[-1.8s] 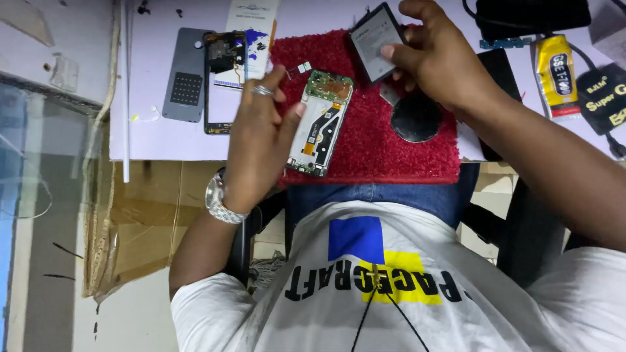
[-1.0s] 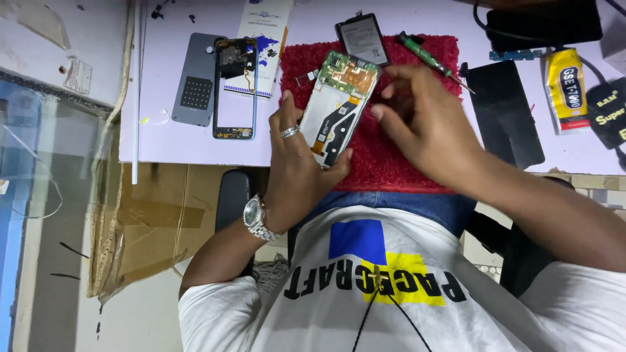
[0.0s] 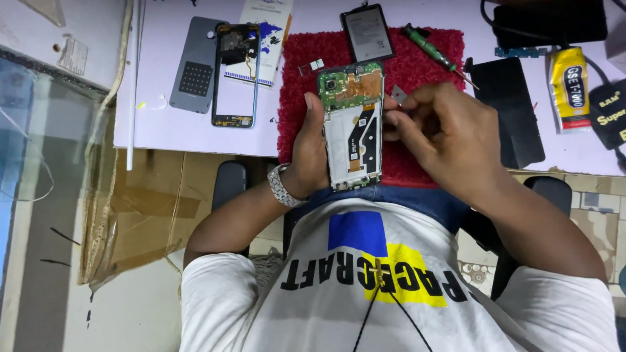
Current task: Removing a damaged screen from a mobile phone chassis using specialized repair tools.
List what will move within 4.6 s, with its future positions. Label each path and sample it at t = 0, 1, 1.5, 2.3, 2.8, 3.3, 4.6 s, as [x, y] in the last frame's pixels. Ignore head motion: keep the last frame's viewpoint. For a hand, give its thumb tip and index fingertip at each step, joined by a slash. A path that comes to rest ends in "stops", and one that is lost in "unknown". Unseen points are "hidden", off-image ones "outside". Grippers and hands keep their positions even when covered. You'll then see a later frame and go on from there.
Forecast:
phone chassis with cracked screen: [353, 127] [365, 135] [361, 130] [354, 125] [343, 121] [343, 120] [338, 117]
left hand: [309, 98]/[392, 101] [335, 102]/[371, 99] [328, 96]/[366, 84] [318, 95]/[388, 104] [300, 91]/[365, 82] [299, 89]/[376, 93] [295, 87]/[368, 85]
right hand: [390, 118]/[411, 105] [387, 113]/[394, 111] [378, 112]/[387, 117] [384, 132]/[386, 139] [394, 136]/[399, 130] [377, 156]/[384, 160] [373, 167]/[377, 156]

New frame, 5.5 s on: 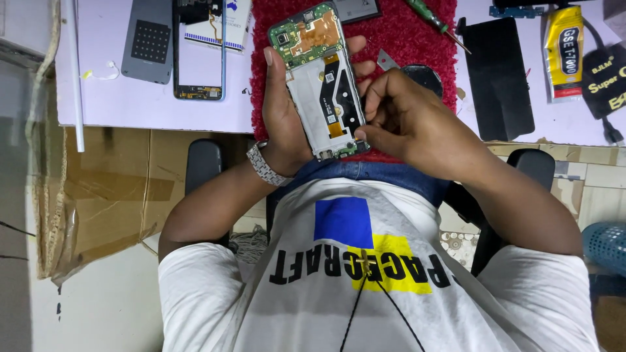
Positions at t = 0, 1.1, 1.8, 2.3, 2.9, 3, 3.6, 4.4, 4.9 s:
phone chassis with cracked screen: [322, 85] [334, 81] [367, 47] [417, 29] [390, 27] [366, 49] [316, 82] [316, 105] [332, 120]
left hand: [267, 54]/[351, 38] [339, 75]/[337, 29] [363, 157]/[360, 154] [377, 195]/[367, 182] [391, 217]/[384, 174] [357, 171]/[340, 121] [261, 97]/[350, 41] [264, 93]/[357, 88] [296, 101]/[345, 62]
right hand: [359, 135]/[372, 115] [365, 109]/[367, 128] [384, 89]/[381, 94] [410, 87]/[421, 96] [394, 97]/[410, 101] [386, 106]/[402, 108] [315, 196]/[334, 146] [317, 173]/[315, 159] [383, 83]/[402, 62]

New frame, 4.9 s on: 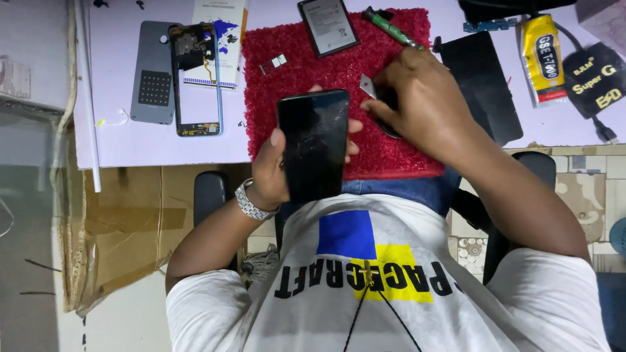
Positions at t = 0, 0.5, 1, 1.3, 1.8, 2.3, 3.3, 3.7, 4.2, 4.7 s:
phone chassis with cracked screen: [315, 145] [320, 154] [320, 155] [320, 155] [320, 154] [322, 154] [322, 162] [325, 160] [335, 177] [315, 171]
flat metal blade: [370, 87] [380, 79] [384, 89] [370, 102] [365, 99] [363, 103] [366, 111] [374, 103] [390, 73] [387, 110]
left hand: [277, 133]/[324, 90] [285, 136]/[347, 117] [284, 136]/[347, 121] [285, 136]/[333, 105] [285, 134]/[338, 107] [289, 139]/[338, 104] [286, 146]/[333, 109] [291, 149]/[340, 113] [301, 173]/[343, 120] [270, 123]/[329, 113]
right hand: [365, 104]/[381, 84] [377, 85]/[392, 82] [393, 95]/[381, 90] [381, 107]/[368, 103] [376, 106]/[362, 98] [373, 110]/[360, 105] [375, 115]/[369, 118] [383, 103]/[377, 101] [393, 121]/[401, 104] [390, 118]/[389, 112]

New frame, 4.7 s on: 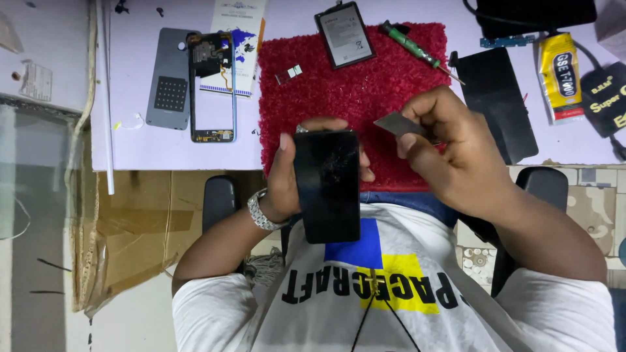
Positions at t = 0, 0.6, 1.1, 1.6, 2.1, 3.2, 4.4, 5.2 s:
phone chassis with cracked screen: [329, 186] [332, 176] [331, 176] [331, 176] [334, 176] [337, 180] [348, 194] [380, 231]
flat metal blade: [402, 127] [367, 132] [367, 135] [364, 136] hidden [372, 143] [383, 163] [405, 196]
left hand: [286, 137]/[344, 128] [290, 141]/[363, 152] [289, 140]/[362, 131] [290, 139]/[362, 130] [294, 151]/[363, 128] [299, 148]/[373, 138] [316, 161]/[370, 151] [380, 200]/[379, 187]
right hand: [405, 135]/[405, 130] [375, 138]/[373, 136] [374, 142]/[374, 138] [372, 142]/[371, 140] [371, 148]/[378, 151] [378, 147]/[373, 145] [390, 159]/[393, 180] [409, 192]/[405, 208]

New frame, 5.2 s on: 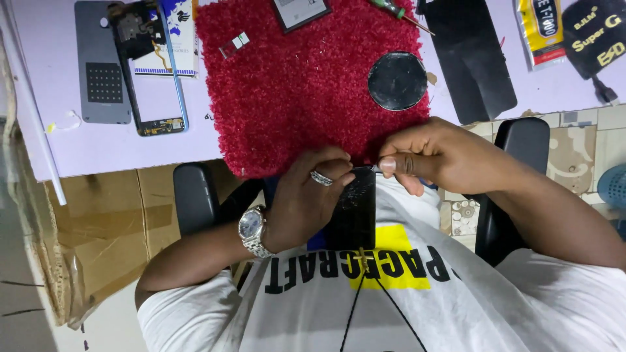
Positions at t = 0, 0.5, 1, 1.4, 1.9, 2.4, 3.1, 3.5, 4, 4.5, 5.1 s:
phone chassis with cracked screen: [353, 208] [352, 213] [352, 222] [352, 218] [356, 224] [357, 226] [344, 218] [358, 226] [360, 230] [363, 232] [366, 230]
flat metal blade: [377, 168] [369, 170] [377, 169] [383, 167] [368, 189] [360, 193] hidden hidden [357, 206] [362, 203] [349, 202]
left hand: [350, 176]/[348, 161] [360, 167]/[354, 171] [376, 158]/[352, 165] [346, 159]/[345, 168] [333, 165]/[336, 175] [330, 171]/[334, 181] [337, 168]/[331, 177] [336, 181]/[338, 188] [336, 183]/[339, 190] [340, 199]/[342, 196] [345, 182]/[338, 185]
right hand: [380, 164]/[378, 181] [376, 164]/[378, 186] [382, 165]/[381, 183] [394, 174]/[387, 168] [381, 204]/[365, 170] [371, 221]/[370, 201] [360, 219]/[364, 201] [383, 228]/[367, 215] [380, 221]/[371, 212] [381, 209]/[371, 213] [370, 205]/[367, 214]

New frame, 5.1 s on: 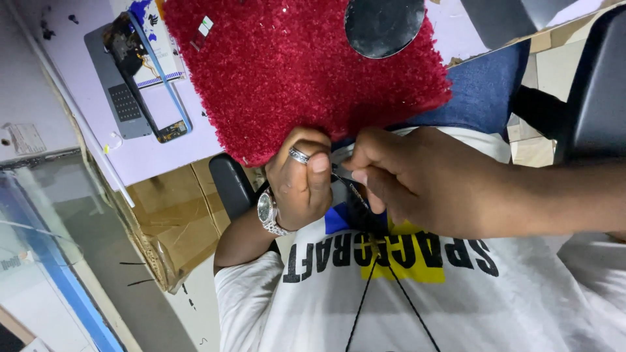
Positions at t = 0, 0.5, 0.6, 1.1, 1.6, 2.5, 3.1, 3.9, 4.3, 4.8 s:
phone chassis with cracked screen: [357, 204] [342, 202] [344, 203] [352, 208] [350, 209] [342, 208] [334, 197] [342, 196] [349, 196] [215, 107]
flat metal blade: [343, 172] [346, 176] [346, 176] [348, 180] [348, 180] [350, 111] [351, 55] [351, 55] [351, 55] hidden
left hand: [317, 155]/[326, 156] [319, 154]/[326, 156] [316, 156]/[324, 159] [312, 158]/[323, 160] [311, 158]/[326, 161] [323, 147]/[329, 157] [308, 138]/[328, 135] [280, 168]/[348, 143] [299, 172]/[388, 164] [193, 181]/[239, 21]
right hand: [366, 173]/[365, 184] [371, 211]/[351, 182] [375, 205]/[358, 184] [372, 185]/[366, 193] [357, 180]/[363, 197] [349, 63]/[334, 56] [345, 194]/[334, 157] [355, 171]/[365, 170] [372, 168]/[378, 162] [205, 81]/[240, 52]

